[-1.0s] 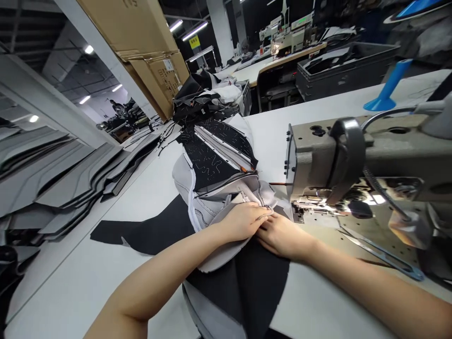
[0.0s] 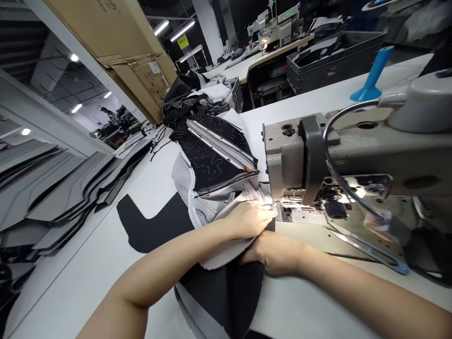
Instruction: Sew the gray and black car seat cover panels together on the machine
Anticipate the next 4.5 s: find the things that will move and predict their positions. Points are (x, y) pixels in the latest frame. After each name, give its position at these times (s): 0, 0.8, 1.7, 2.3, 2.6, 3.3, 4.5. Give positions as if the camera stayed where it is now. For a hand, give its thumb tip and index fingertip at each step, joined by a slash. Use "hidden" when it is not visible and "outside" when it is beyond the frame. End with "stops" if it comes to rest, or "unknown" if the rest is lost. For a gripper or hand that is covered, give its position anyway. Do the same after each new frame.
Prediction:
long curved black fabric panel: (219, 282) (235, 288) (239, 279) (241, 280) (240, 280) (237, 288) (249, 288)
left hand: (272, 220)/(276, 219) (273, 229)/(281, 222) (272, 229)/(279, 222) (270, 228)/(277, 226) (273, 228)/(274, 228) unknown
right hand: (259, 263)/(238, 269) (290, 280)/(261, 271) (288, 224)/(279, 211) (286, 225)/(278, 211) (293, 241)/(283, 233) (275, 292)/(260, 271) (301, 272)/(281, 255)

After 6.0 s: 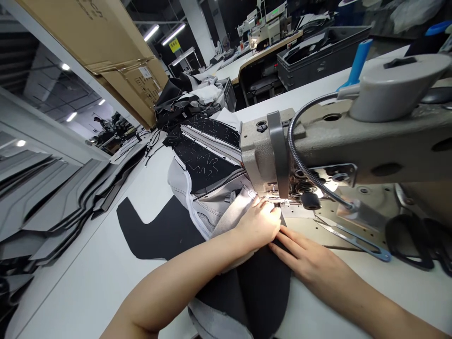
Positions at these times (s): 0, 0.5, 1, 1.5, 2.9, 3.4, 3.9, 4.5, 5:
gray and black quilted seat cover: (212, 184) (213, 179) (212, 175) (212, 172) (209, 171) (203, 169) (176, 215) (176, 216) (178, 212)
long curved black fabric panel: (240, 282) (218, 288) (196, 226) (202, 225) (195, 222) (196, 217) (185, 290) (202, 324) (211, 307)
left hand: (277, 221)/(274, 221) (262, 235)/(274, 216) (267, 243)/(276, 212) (271, 245)/(276, 212) unknown
right hand: (291, 259)/(271, 245) (252, 302)/(241, 287) (252, 301)/(248, 281) (265, 297)/(256, 272) (277, 258)/(261, 244) (237, 282)/(232, 281) unknown

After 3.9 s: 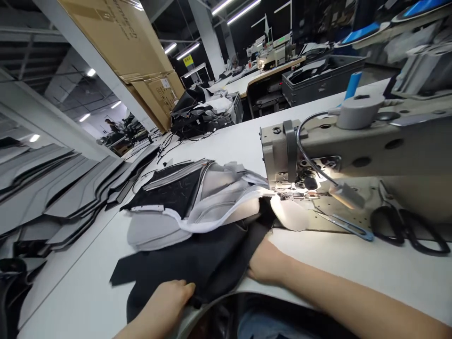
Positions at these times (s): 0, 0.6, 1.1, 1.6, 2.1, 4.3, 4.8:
long curved black fabric panel: (201, 264) (220, 282) (228, 270) (240, 264) (248, 254) hidden (227, 263)
left hand: (176, 300)/(188, 304) (285, 231)/(286, 218) (269, 216)/(280, 211) (278, 209)/(280, 205) (275, 207)/(275, 208) unknown

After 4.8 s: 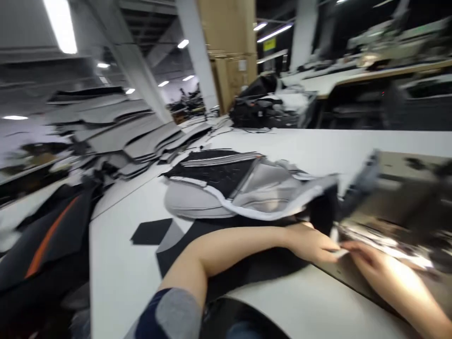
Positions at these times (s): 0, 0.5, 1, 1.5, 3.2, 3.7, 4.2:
gray and black quilted seat cover: (244, 188) (243, 186) (245, 186) (247, 184) (244, 190) (227, 202) (218, 189)
long curved black fabric panel: (247, 264) (248, 255) (257, 265) (262, 257) (259, 259) (228, 254) (257, 263)
left hand: (344, 265)/(332, 264) (345, 251)/(325, 248) (338, 259)/(328, 256) (332, 233)/(335, 235) (232, 279)/(234, 236) (235, 301)/(247, 315) (264, 206)/(274, 181)
right hand: (354, 250)/(343, 250) (351, 248)/(343, 243) (345, 263)/(338, 254) (339, 280)/(323, 250) (342, 276)/(318, 254) unknown

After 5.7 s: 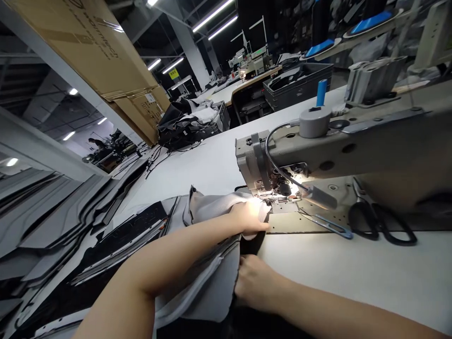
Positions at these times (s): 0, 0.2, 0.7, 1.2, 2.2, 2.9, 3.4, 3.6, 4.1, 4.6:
gray and black quilted seat cover: (162, 254) (169, 252) (175, 243) (176, 248) hidden (188, 252) (190, 258) (191, 261) (158, 281) (165, 270)
long curved black fabric panel: (251, 247) (264, 259) (258, 270) (258, 271) (260, 281) (263, 294) (267, 285) (258, 294) outside hidden
left hand: (271, 225)/(260, 213) (254, 217)/(255, 210) (255, 223)/(266, 204) (253, 226)/(269, 208) unknown
right hand: (223, 281)/(223, 287) (271, 299)/(256, 295) (263, 269)/(252, 253) (265, 269)/(252, 252) (264, 264)/(255, 245) (271, 261)/(261, 262) (281, 253)/(254, 230) (272, 250)/(254, 233) outside/(208, 328) unknown

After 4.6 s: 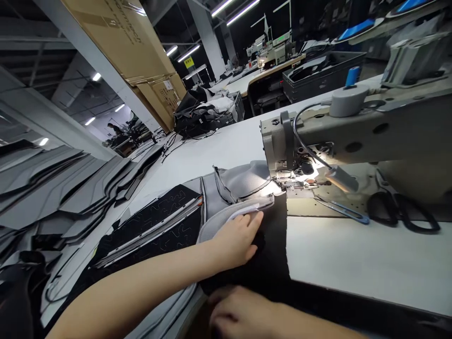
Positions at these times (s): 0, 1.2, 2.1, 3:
gray and black quilted seat cover: (187, 231) (190, 234) (200, 222) (206, 222)
long curved black fabric panel: hidden (255, 308) (258, 270) (267, 258)
left hand: (256, 251)/(265, 218) (232, 279)/(247, 276) (269, 238)/(270, 212) (275, 223)/(283, 219)

